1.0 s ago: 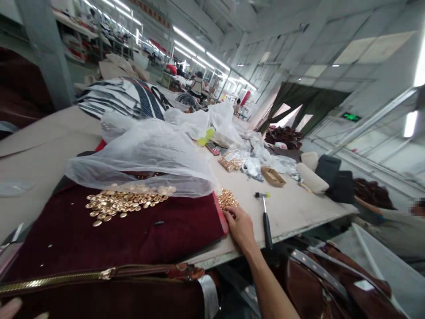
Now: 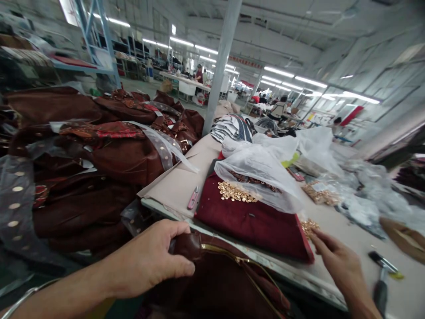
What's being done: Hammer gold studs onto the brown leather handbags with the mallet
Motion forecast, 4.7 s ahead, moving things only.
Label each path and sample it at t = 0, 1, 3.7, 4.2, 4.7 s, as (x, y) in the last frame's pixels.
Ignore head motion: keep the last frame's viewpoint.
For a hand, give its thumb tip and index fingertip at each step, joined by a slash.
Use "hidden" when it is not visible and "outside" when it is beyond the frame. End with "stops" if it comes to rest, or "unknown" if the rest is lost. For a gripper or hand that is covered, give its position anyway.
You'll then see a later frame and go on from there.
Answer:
brown leather handbag: (219, 284) outside outside hidden hidden
left hand: (190, 272)/(191, 260) (217, 307)/(217, 305) outside unknown
right hand: (316, 239)/(316, 237) (229, 315)/outside outside (238, 211)/(233, 207) (227, 203)/(225, 203)

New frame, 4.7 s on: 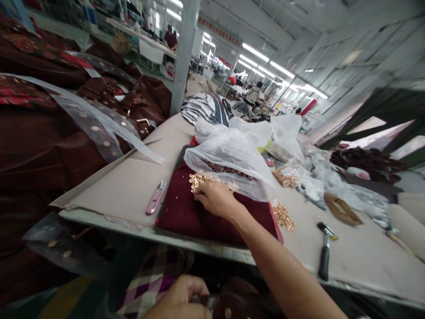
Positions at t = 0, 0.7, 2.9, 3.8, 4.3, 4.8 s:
right hand: (196, 197)/(194, 198) outside unknown

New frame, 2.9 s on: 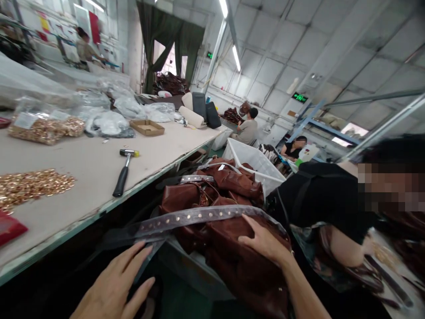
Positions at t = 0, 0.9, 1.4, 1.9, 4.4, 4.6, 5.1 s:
brown leather handbag: (242, 261) (240, 217) (236, 215) (236, 215) hidden hidden hidden
brown leather handbag: (236, 186) (236, 186) (236, 186) (236, 186) (246, 185) (246, 192) (230, 206)
brown leather handbag: hidden (225, 162) (225, 162) (225, 162) (225, 162) (222, 162) (206, 169)
right hand: (241, 235)/(242, 213) (238, 233)/(243, 232) unknown

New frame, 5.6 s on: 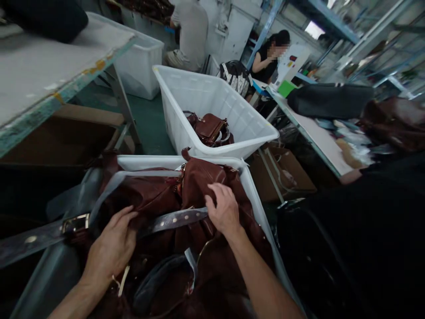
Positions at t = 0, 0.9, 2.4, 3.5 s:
brown leather handbag: (212, 275) (212, 275) (212, 249) (224, 234)
brown leather handbag: (136, 188) (149, 198) (148, 204) (148, 204)
brown leather handbag: (212, 191) (205, 195) (209, 188) (209, 188)
right hand: (205, 200)/(205, 189) (186, 209)/(189, 193) (200, 289)/(207, 257) outside

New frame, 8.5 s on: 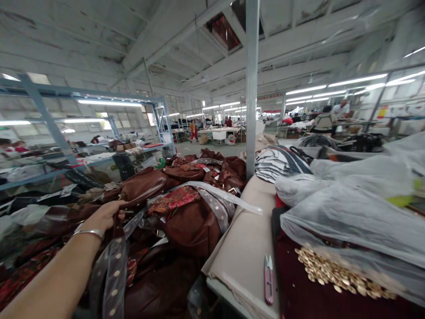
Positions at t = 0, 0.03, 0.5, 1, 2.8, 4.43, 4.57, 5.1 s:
brown leather handbag: (143, 189) (140, 188) (167, 292) hidden hidden hidden hidden hidden

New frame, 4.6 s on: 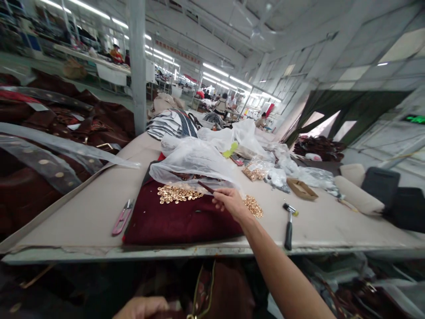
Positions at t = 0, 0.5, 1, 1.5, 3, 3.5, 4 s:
mallet with black handle: (290, 225) (290, 225) (290, 225) (290, 225) (290, 225) (290, 225) (300, 227)
brown leather handbag: hidden hidden outside outside (179, 294) (187, 279) (193, 267)
brown leather zipper pull strip: (207, 188) (192, 314) outside outside hidden hidden hidden
right hand: (211, 191)/(211, 197) (216, 316)/(213, 311) outside outside (194, 223)/(193, 229) (259, 222)/(258, 213) (301, 244)/(298, 239)

